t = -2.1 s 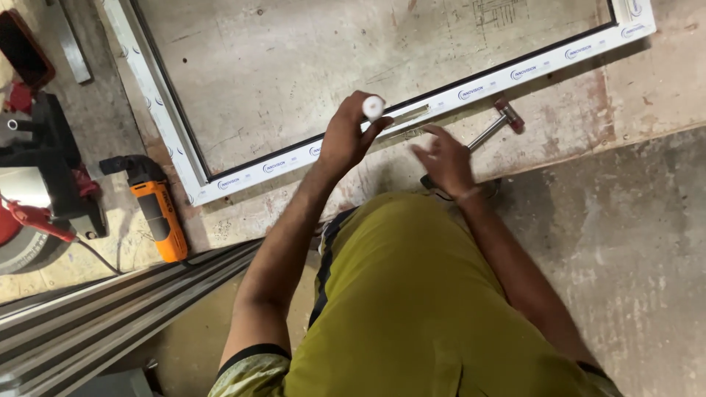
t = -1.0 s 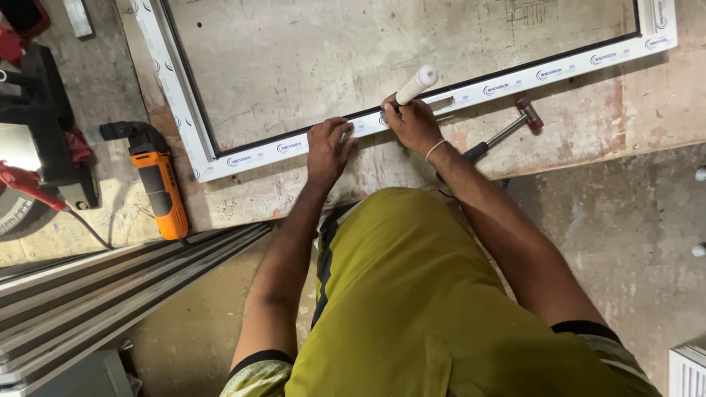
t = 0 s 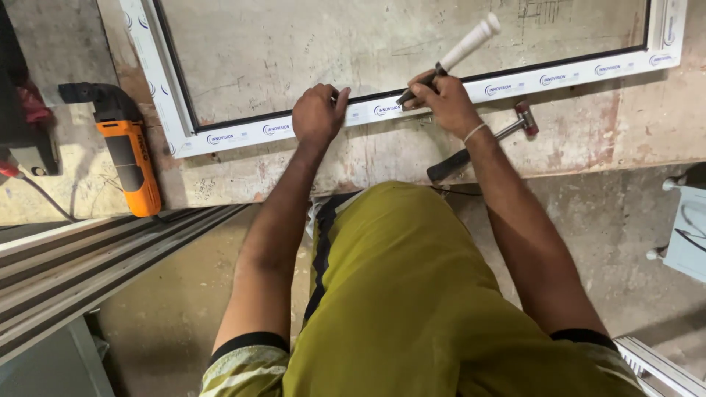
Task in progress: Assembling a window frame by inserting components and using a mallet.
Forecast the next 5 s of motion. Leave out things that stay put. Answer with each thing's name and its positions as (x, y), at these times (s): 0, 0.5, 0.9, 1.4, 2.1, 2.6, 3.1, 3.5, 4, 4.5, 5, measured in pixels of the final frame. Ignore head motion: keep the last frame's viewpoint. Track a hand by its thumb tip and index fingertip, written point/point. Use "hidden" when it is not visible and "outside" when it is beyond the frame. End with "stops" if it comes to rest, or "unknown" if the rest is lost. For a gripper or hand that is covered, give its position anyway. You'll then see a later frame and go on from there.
white-handled metal file: (446, 65) (526, 76) (516, 85) (504, 81) (405, 54) (383, 57) (376, 60) (374, 63) (400, 77) (379, 126) (484, 134)
left hand: (349, 92)/(335, 101) (342, 88)/(331, 101) (338, 88)/(328, 99) (339, 86)/(329, 99) (343, 88)/(334, 102) (343, 93)/(336, 107) (344, 91)/(336, 106) (343, 91)/(336, 105) (367, 102)/(346, 104) (383, 103)/(354, 103) (402, 110)/(396, 96)
right hand: (416, 86)/(411, 86) (491, 80)/(488, 81) (483, 85)/(482, 86) (475, 90)/(472, 98) (392, 83)/(393, 90) (381, 86)/(387, 93) (379, 88)/(386, 92) (378, 93)/(386, 97) (414, 92)/(404, 96) (395, 120)/(396, 109) (459, 146)/(458, 146)

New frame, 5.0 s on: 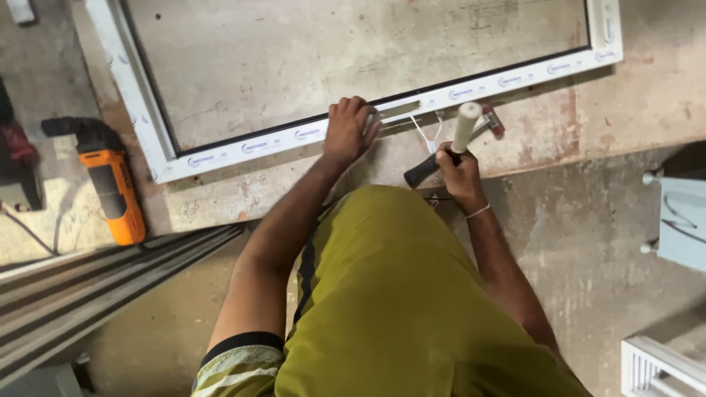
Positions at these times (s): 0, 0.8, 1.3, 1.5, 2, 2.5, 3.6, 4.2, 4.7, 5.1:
white-handled metal file: (461, 140) (525, 108) (496, 146) (461, 130) (444, 129) (469, 148) (293, 94) stops
red-faced mallet with black grip: (451, 151) (451, 151) (451, 151) (451, 151) (451, 151) (451, 151) (471, 147) (452, 146) (450, 136) (455, 131)
scrap of white protective film: (431, 143) (484, 104) (456, 156) (427, 148) (418, 144) hidden hidden hidden hidden hidden
left hand: (380, 125)/(373, 112) (417, 95)/(421, 92) (402, 95)/(404, 91) (420, 150)/(426, 139) (408, 141)/(408, 132) (441, 148)/(450, 139) (325, 105)/(305, 88) stops
right hand: (439, 154)/(438, 154) (491, 116)/(491, 112) (460, 164)/(458, 166) (436, 157)/(433, 155) (423, 151)/(421, 138) (454, 164)/(461, 164) (443, 156)/(460, 146) (434, 164)/(448, 150) (441, 160)/(453, 150) (441, 153)/(452, 145)

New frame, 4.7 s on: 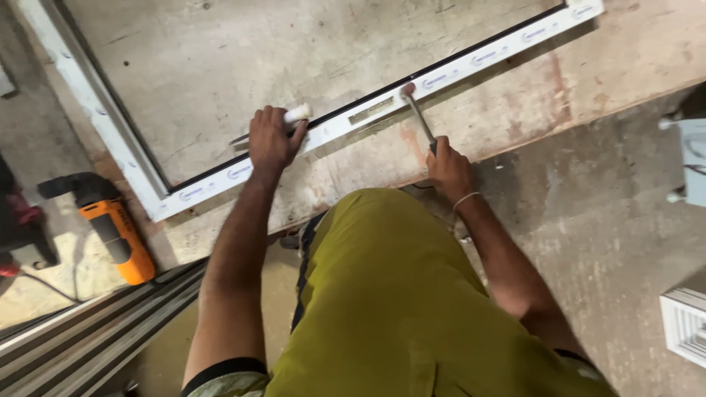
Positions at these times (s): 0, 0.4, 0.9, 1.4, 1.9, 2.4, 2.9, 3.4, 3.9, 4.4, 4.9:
white-handled metal file: (274, 125) (274, 124) (273, 121) (271, 120) (272, 120) (271, 117) (393, 139) (412, 149) (411, 152) (401, 144) (399, 134)
red-faced mallet with black grip: (427, 132) (427, 129) (434, 135) (426, 127) (424, 131) (432, 128) (460, 138) stops
left hand: (305, 124)/(287, 118) (305, 124)/(286, 114) (305, 121)/(286, 110) (300, 118)/(283, 109) (301, 118)/(284, 110) (298, 118)/(283, 106) (391, 161)/(406, 144) (352, 127)/(338, 101) (373, 132)/(347, 90) (391, 124)/(364, 85) (389, 118)/(364, 87)
right hand: (429, 155)/(440, 142) (426, 149)/(437, 138) (425, 146)/(434, 136) (424, 148)/(434, 140) (425, 143)/(435, 138) (421, 149)/(433, 140) (423, 133)/(413, 122) (401, 153)/(405, 145) (402, 158)/(410, 131) (396, 155)/(401, 128) (397, 150)/(399, 123)

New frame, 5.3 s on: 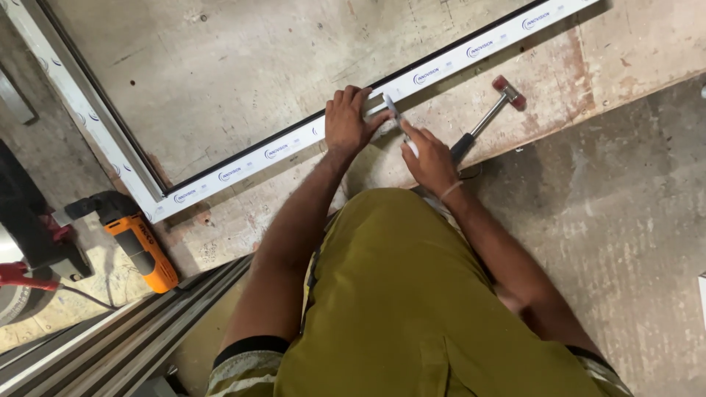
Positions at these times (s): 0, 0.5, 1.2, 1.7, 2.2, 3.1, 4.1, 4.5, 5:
white-handled metal file: (405, 135) (419, 112) (417, 108) (397, 115) (376, 169) (351, 161) (351, 164) (354, 172) (366, 143)
left hand: (393, 115)/(368, 88) (381, 115)/(360, 91) (301, 137)/(291, 148) (303, 138)/(293, 148) (319, 144)/(300, 139) (336, 144)/(307, 130) (335, 144)/(306, 129) (334, 142)/(305, 128) (334, 138)/(306, 129)
right hand: (403, 145)/(402, 118) (415, 125)/(417, 94) (435, 115)/(408, 105) (409, 127)/(383, 116) (372, 176)/(364, 150) (348, 174)/(344, 148) (349, 177)/(346, 151) (350, 179)/(347, 153) (361, 153)/(362, 124)

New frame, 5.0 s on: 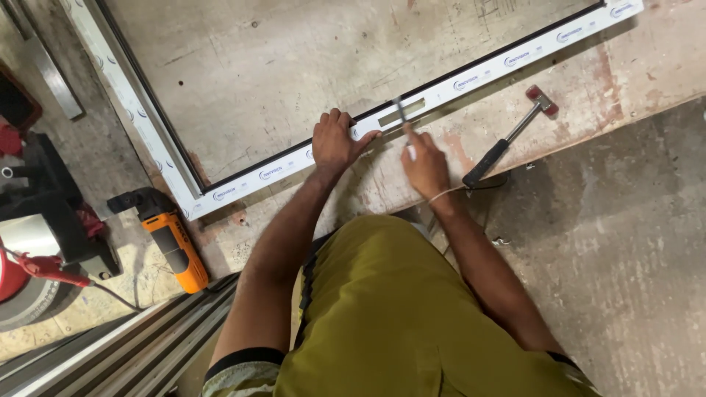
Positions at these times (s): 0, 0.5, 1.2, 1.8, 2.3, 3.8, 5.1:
white-handled metal file: (410, 141) (424, 135) (411, 158) (432, 148) (421, 142) (398, 172) (482, 158)
left hand: (379, 135)/(351, 126) (368, 113)/(357, 121) (357, 152)/(343, 128) (353, 151)/(340, 127) (353, 149)/(340, 126) (366, 144)/(352, 113) (399, 121)/(404, 109)
right hand: (404, 151)/(407, 122) (415, 151)/(422, 120) (413, 163)/(416, 148) (423, 153)/(431, 150) (410, 145)/(425, 119) (383, 167)/(381, 143) (471, 160)/(477, 143)

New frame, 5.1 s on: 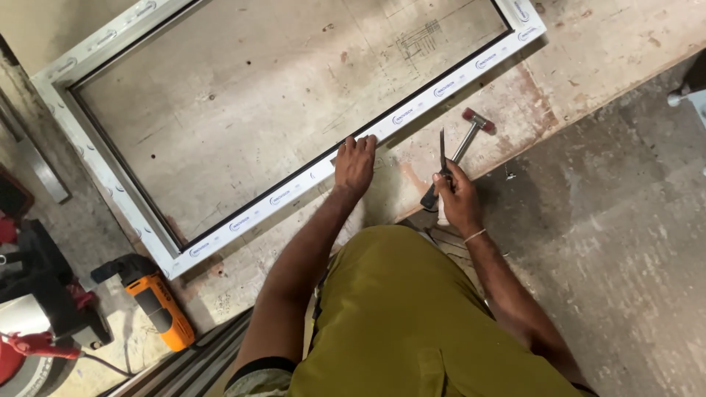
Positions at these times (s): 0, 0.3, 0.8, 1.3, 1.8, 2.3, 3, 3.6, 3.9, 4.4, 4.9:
white-handled metal file: (446, 174) (423, 188) (393, 136) (385, 131) (403, 151) (420, 193) (209, 276) (173, 312) (195, 298) (195, 298) hidden
red-faced mallet with black grip: (456, 159) (456, 159) (456, 159) (456, 159) (456, 159) (456, 159) (447, 166) (402, 169) (278, 257) (304, 218) (304, 218)
left hand: (367, 155)/(370, 143) (340, 173)/(343, 163) (321, 181)/(302, 173) (317, 179)/(300, 175) (328, 185)/(321, 180) (365, 188)/(359, 169) (226, 273)/(201, 277) (200, 294)/(183, 295) (289, 270)/(274, 258) (354, 212)/(345, 200) (486, 226)/(477, 202)
right hand: (436, 178)/(440, 162) (417, 188)/(419, 172) (392, 138)/(385, 134) (376, 141)/(382, 140) (396, 156)/(393, 145) (409, 198)/(408, 192) (403, 181)/(406, 165) (400, 200)/(410, 178) (316, 258)/(302, 248) (399, 226)/(402, 216) (447, 309)/(451, 309)

